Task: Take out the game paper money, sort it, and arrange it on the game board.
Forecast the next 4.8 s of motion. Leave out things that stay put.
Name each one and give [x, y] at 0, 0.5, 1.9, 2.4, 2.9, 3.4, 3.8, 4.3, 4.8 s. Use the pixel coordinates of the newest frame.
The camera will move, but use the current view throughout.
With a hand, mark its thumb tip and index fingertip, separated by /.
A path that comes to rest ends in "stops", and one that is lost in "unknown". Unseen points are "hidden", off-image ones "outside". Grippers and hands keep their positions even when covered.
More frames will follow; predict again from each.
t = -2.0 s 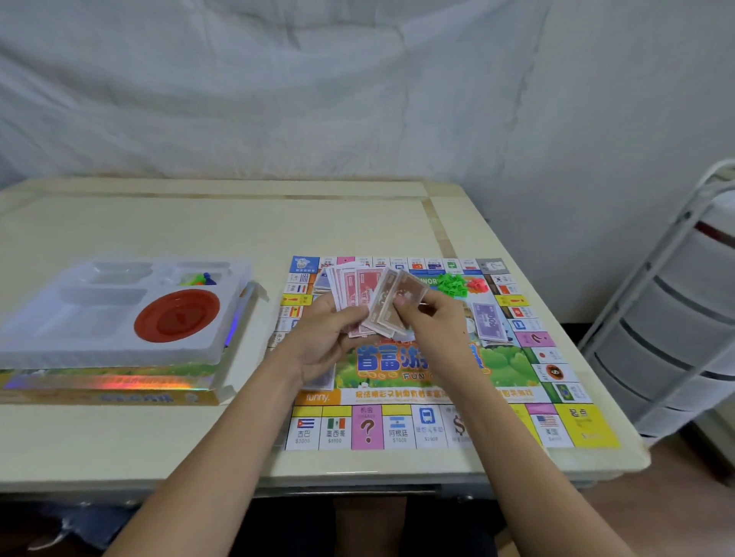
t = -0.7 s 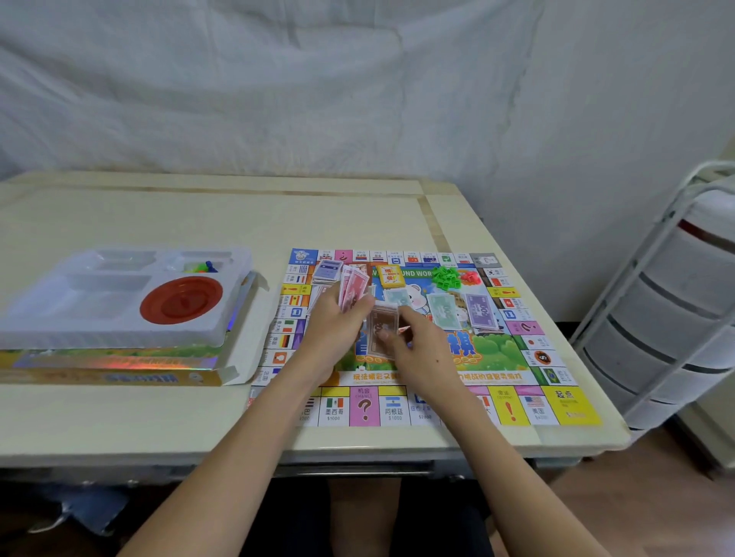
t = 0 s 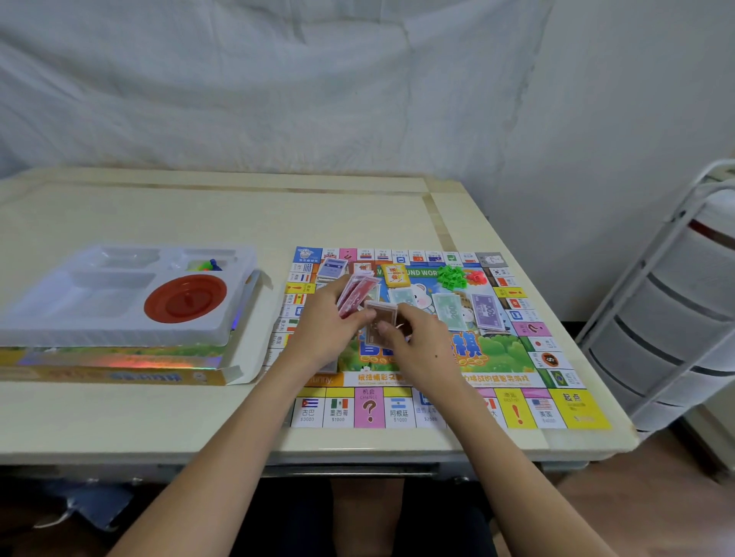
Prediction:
brown paper money stack: [379, 323] [368, 343] [368, 350] stops
red paper money stack: [356, 293] [355, 288] [402, 289] [401, 288] [464, 315] [459, 336] [439, 337] [413, 348] [407, 354]
left hand: [375, 308]/[372, 280] [368, 307]/[357, 277] [398, 291]/[397, 277] [394, 289]/[396, 278] [441, 283]/[454, 284] [451, 295]/[458, 301] [423, 304]/[432, 298] [396, 317]/[406, 315] [390, 323]/[401, 321]
right hand: [384, 321]/[380, 323] [379, 326]/[387, 339] [413, 292]/[419, 291] [417, 296]/[410, 290] [463, 320]/[458, 322] [464, 330]/[455, 326] [445, 325]/[447, 327] [418, 333]/[424, 337] [427, 339]/[412, 340]

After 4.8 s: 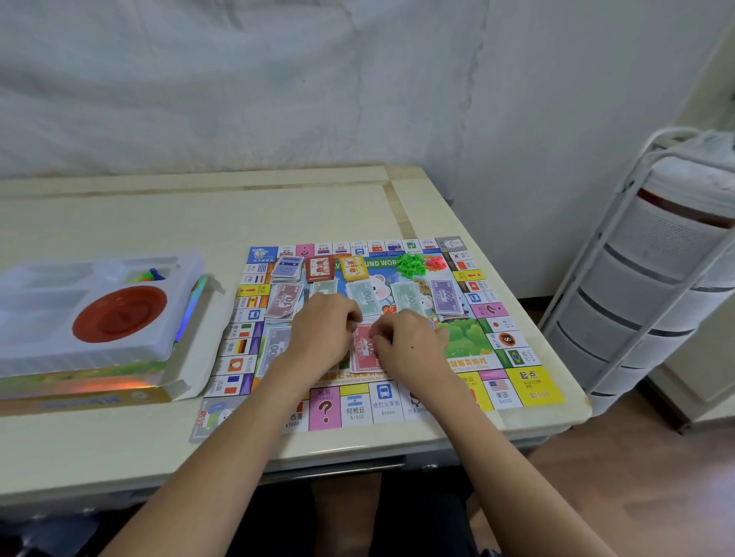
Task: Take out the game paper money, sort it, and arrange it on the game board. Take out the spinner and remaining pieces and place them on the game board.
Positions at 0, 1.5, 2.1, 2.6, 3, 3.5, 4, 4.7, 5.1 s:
round red spinner: [119, 314] [120, 314] [115, 314] [209, 278] [409, 317] [421, 340] stops
left hand: [347, 318]/[359, 315] [92, 326]/[89, 317] [99, 319]/[86, 322] [184, 273]/[191, 261] [387, 316]/[388, 293] [400, 334]/[392, 318] [280, 289]/[293, 272] [123, 279]/[140, 273] [157, 285]/[141, 272]
right hand: [383, 331]/[370, 333] [161, 299]/[174, 286] [149, 289]/[157, 290] [252, 255]/[247, 251] [443, 299]/[438, 293] [446, 333]/[448, 325] [351, 294]/[349, 289] [162, 274]/[154, 282] [179, 258]/[162, 260]

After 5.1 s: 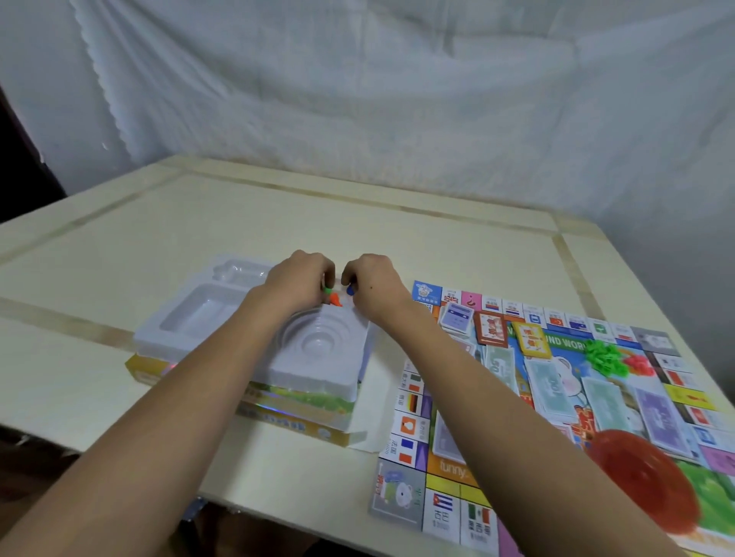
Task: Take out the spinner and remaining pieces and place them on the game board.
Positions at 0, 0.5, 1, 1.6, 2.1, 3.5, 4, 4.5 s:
green pawn: [327, 294] [376, 258] [657, 404] outside outside hidden hidden hidden
blue pawn: [350, 289] [409, 281] [568, 393] outside outside hidden hidden hidden
yellow pawn: [318, 293] [318, 293] [318, 293] [318, 293] [318, 293] [318, 293] [317, 288] [345, 243]
red-orange pawn: [335, 300] [335, 300] [335, 300] [335, 300] [335, 300] [335, 300] [328, 302] [374, 266]
left hand: [337, 305]/[330, 291] [374, 258]/[390, 258] [671, 423]/[684, 432] outside outside [308, 293]/[316, 297] [311, 290]/[308, 289] [336, 258]/[341, 240]
right hand: [363, 285]/[346, 282] [427, 277]/[409, 274] outside outside outside [340, 293]/[324, 289] [330, 298]/[325, 296] [380, 263]/[375, 257]

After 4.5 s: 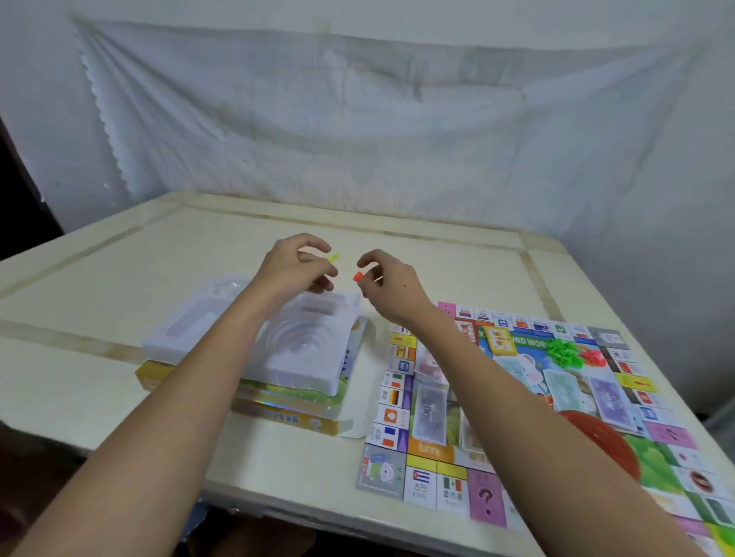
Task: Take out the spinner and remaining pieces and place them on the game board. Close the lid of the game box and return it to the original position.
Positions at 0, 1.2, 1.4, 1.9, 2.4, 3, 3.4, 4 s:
yellow pawn: [333, 257] [691, 512] outside outside outside outside hidden hidden
red-orange pawn: [358, 277] outside outside outside outside outside hidden hidden
white plastic tray: [255, 331] [255, 331] [255, 331] [255, 331] [255, 331] [255, 331] [255, 331] [248, 289]
colorful game box: [262, 401] [262, 401] [262, 401] [262, 401] [262, 401] [262, 401] [262, 401] [273, 337]
left hand: [326, 270]/[330, 256] outside outside outside outside [457, 395]/[471, 392] [294, 361]/[260, 335] [230, 311]/[203, 283]
right hand: [364, 275]/[360, 270] outside outside outside outside [504, 387]/[493, 381] [343, 326]/[372, 322] [306, 278]/[323, 311]

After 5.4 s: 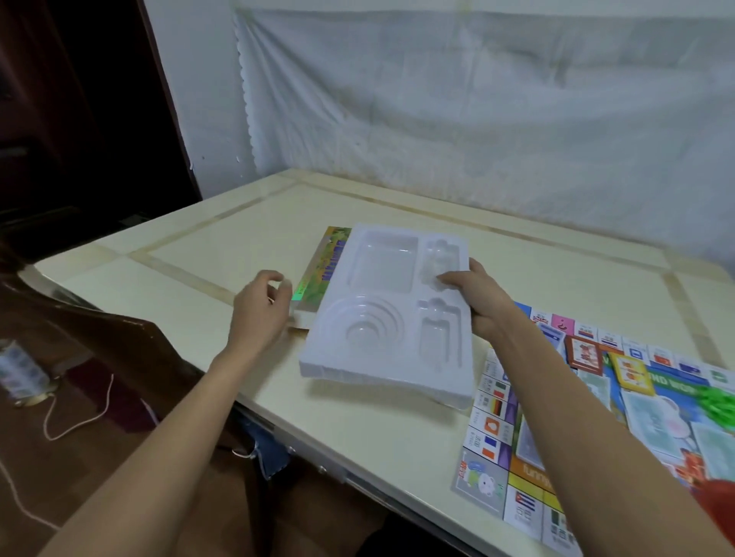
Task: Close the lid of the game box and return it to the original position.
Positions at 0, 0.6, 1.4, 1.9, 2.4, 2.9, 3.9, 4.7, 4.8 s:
white plastic tray: [393, 308] [392, 394] [384, 358] [362, 349] [362, 350] [362, 329] [364, 312] stops
colorful game box: [324, 270] [369, 261] [357, 257] [354, 253] [359, 257] [364, 259] stops
left hand: [293, 282]/[288, 277] [312, 304]/[290, 316] [307, 310]/[308, 309] [304, 299]/[309, 296] [320, 300]/[312, 279] [330, 319]/[321, 282] [331, 300]/[321, 282] [320, 295]/[318, 291] [321, 296]/[318, 293]
right hand: [440, 282]/[447, 261] [402, 311]/[394, 315] [413, 308]/[414, 319] [405, 300]/[405, 285] [376, 353]/[395, 285] [381, 307]/[407, 298] [392, 315]/[408, 291] [402, 309]/[411, 299] [404, 306]/[414, 298]

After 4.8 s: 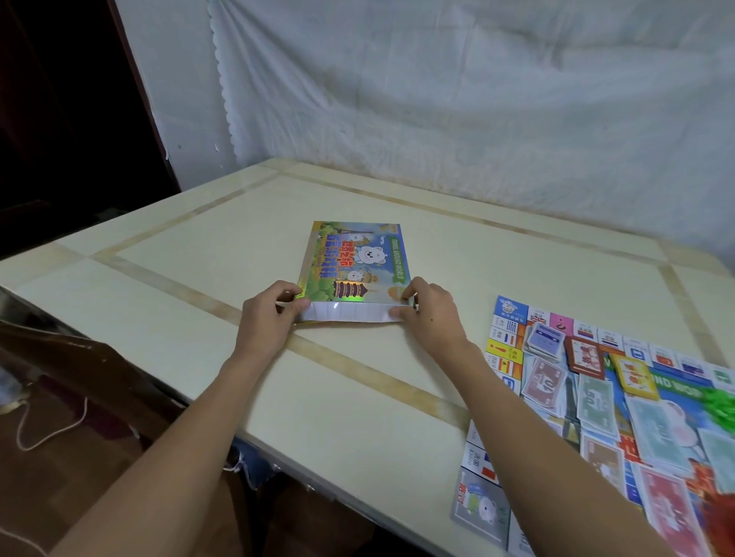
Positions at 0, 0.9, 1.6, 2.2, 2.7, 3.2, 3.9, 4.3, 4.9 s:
left hand: [304, 301]/[301, 296] [333, 302]/[299, 300] [329, 312]/[305, 284] [313, 311]/[300, 282] [309, 303]/[302, 294] [316, 316]/[309, 299] [322, 302]/[306, 291] [323, 291]/[312, 286] [342, 301]/[314, 294]
right hand: [395, 309]/[405, 300] [392, 298]/[404, 300] [389, 308]/[411, 294] [397, 311]/[408, 289] [405, 305]/[416, 298] [406, 322]/[418, 307] [402, 305]/[419, 293] [402, 296]/[416, 297] [392, 298]/[409, 291]

